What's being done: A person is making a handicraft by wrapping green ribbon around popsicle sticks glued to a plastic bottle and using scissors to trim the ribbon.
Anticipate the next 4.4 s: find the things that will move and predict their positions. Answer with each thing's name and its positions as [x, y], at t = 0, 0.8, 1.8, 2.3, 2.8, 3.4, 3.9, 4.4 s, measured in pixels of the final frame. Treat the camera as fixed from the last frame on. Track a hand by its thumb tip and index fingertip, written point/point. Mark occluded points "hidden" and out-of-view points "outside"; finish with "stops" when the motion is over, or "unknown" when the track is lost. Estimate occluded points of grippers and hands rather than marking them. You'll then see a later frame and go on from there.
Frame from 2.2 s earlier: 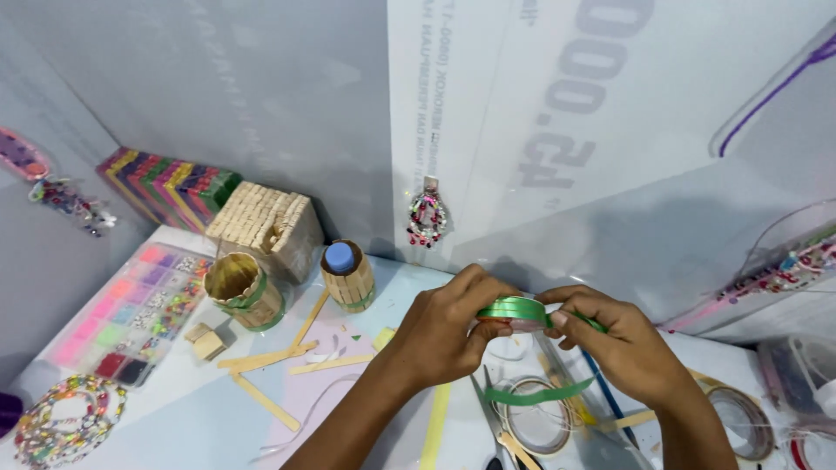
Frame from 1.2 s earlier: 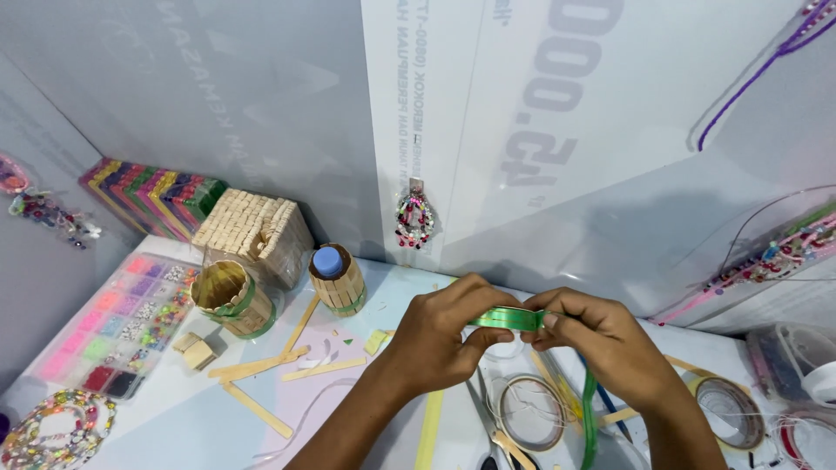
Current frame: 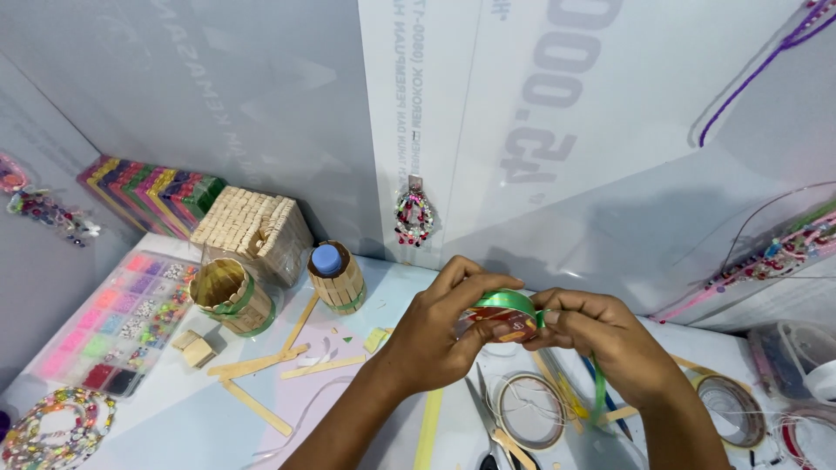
green ribbon spool with red label: [503, 317] [498, 335] [505, 365] [508, 365] [507, 331] [549, 345] [651, 338] [632, 345]
left hand: [502, 319]/[519, 283] [496, 352]/[515, 297] [520, 373]/[518, 330] [525, 371]/[498, 324] [509, 310]/[468, 298] [528, 324]/[518, 298] [456, 271]/[459, 254] [423, 269]/[423, 246]
right hand: [545, 312]/[529, 327] [530, 329]/[519, 342] [513, 320]/[515, 348] [531, 323]/[520, 301] [512, 326]/[497, 281] [534, 330]/[521, 293] [660, 325]/[661, 305] [651, 327]/[645, 311]

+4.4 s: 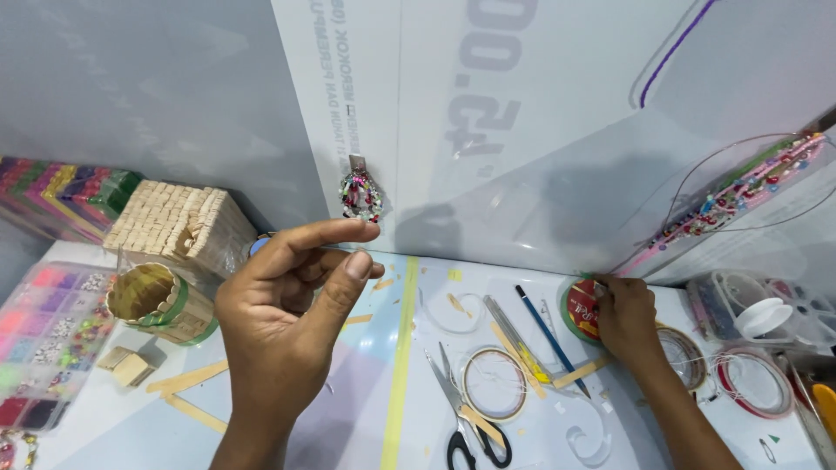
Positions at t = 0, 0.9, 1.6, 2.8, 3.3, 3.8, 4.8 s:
clear plastic ruler: hidden hidden hidden outside hidden hidden [402, 410]
left hand: [363, 257]/[361, 231] [327, 249]/[322, 223] [279, 246]/[272, 217] [275, 248]/[259, 221] [306, 247]/[301, 224] [365, 324]/[374, 311] [353, 361]/[356, 335]
right hand: [604, 289]/[598, 274] [551, 315]/[552, 291] [571, 331]/[571, 323] outside/[508, 463] unknown

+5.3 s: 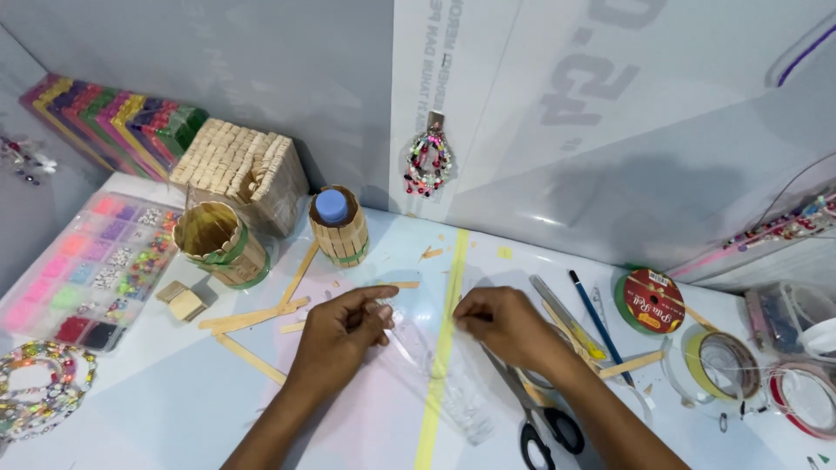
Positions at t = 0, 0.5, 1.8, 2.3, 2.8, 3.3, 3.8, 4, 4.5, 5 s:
clear plastic ruler: [438, 376] [425, 352] [399, 452] [401, 446] [396, 453] [420, 443] [431, 440] [435, 440] [422, 447] [415, 405]
small pointed wood scrap: hidden hidden [450, 361] [443, 372] [465, 377] [484, 295] [505, 291] stops
short popsicle stick piece: [432, 252] [432, 252] [432, 252] [432, 252] [432, 252] [432, 252] [434, 251] [438, 251] [450, 313] hidden
left hand: [388, 313]/[396, 292] [368, 298]/[369, 284] [438, 351]/[433, 354] [431, 365]/[438, 361] [450, 375]/[449, 374] [466, 293]/[464, 301] [421, 256]/[420, 265] [427, 252]/[419, 266] [433, 307]/[443, 311] [381, 294]/[395, 299]
right hand: [461, 322]/[455, 322] [452, 354]/[448, 342] [468, 452]/[450, 420] [469, 448]/[451, 413] [456, 454]/[442, 425] [454, 449]/[440, 423] [454, 448]/[440, 420] [456, 449]/[440, 419] [472, 446]/[456, 414] [480, 411]/[468, 373]

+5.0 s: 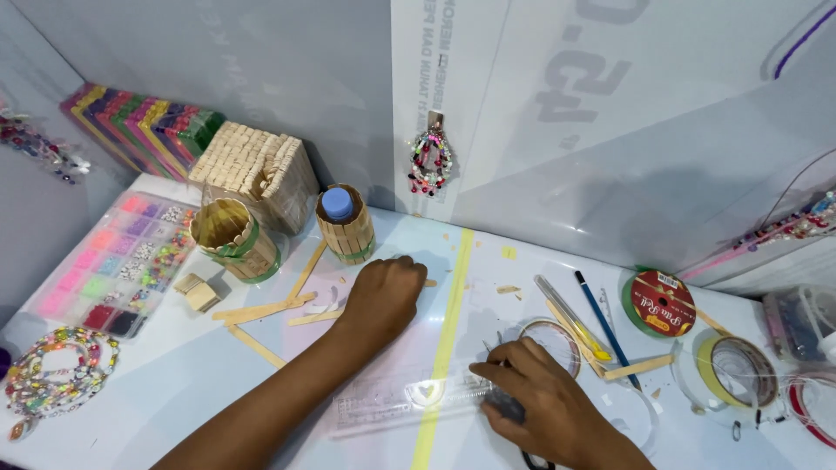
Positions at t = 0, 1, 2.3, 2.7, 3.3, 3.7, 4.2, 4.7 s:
clear plastic ruler: [415, 398] [401, 428] [439, 424] [429, 397] [451, 383] [459, 412] [443, 415] [444, 413]
short popsicle stick piece: hidden hidden [466, 356] [468, 365] [468, 365] [461, 349] [452, 331] [449, 332]
left hand: [387, 291]/[400, 296] [411, 285]/[408, 297] [451, 351]/[459, 357] [455, 344]/[456, 346] [457, 409]/[456, 361] [467, 372]/[471, 356] [443, 326]/[446, 321] [339, 312]/[340, 328]
right hand: [480, 406]/[468, 368] [464, 426]/[451, 396] [501, 426]/[483, 392] [495, 402]/[480, 364] [495, 377]/[469, 346] [499, 402]/[470, 373] [502, 397]/[475, 371] [502, 395]/[476, 368]

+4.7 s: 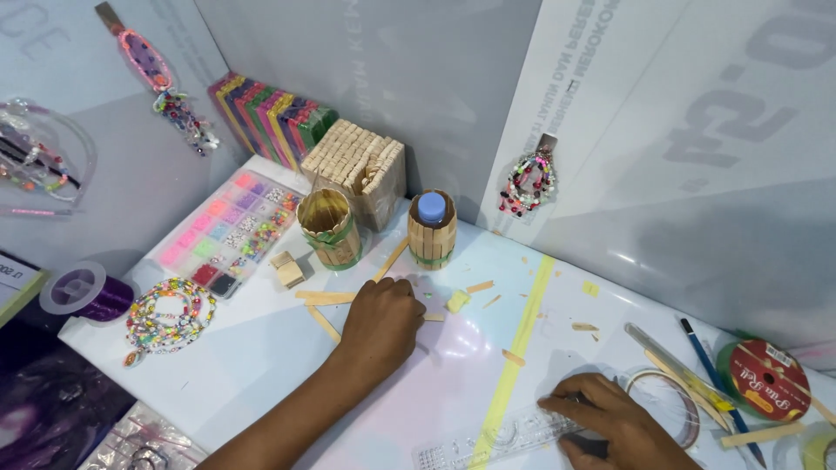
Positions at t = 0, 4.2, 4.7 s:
left hand: [404, 314]/[403, 330] [264, 114]/[289, 100] [272, 117]/[288, 104]
right hand: [561, 436]/[537, 402] [511, 377]/[498, 341] [281, 119]/[282, 104]

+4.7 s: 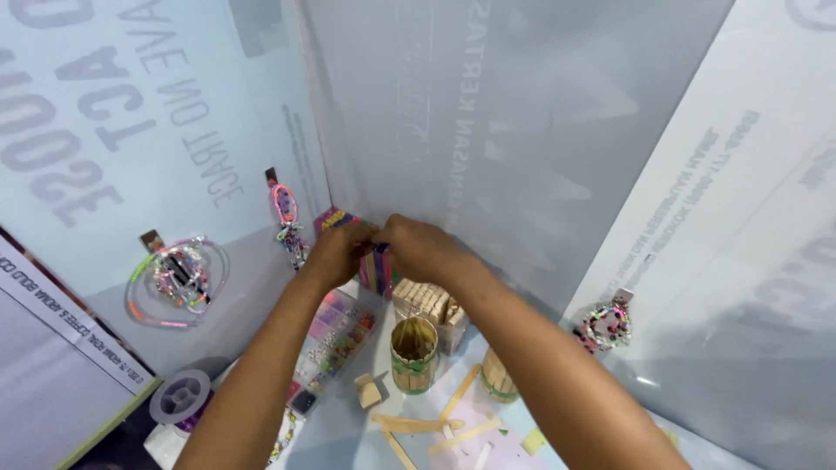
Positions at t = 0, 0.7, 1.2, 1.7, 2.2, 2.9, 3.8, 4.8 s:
left hand: [370, 248]/[385, 238] [372, 249]/[382, 236] [363, 254]/[374, 245] [370, 253]/[379, 241] [373, 254]/[380, 243] [371, 258]/[378, 246] [373, 258]/[374, 251] [365, 262]/[365, 244]
right hand: [389, 256]/[389, 242] [389, 253]/[391, 251] [381, 251]/[384, 252] [385, 242]/[391, 249] [381, 244]/[387, 250] [373, 253]/[386, 253] [383, 257]/[384, 252] [382, 264]/[380, 257]

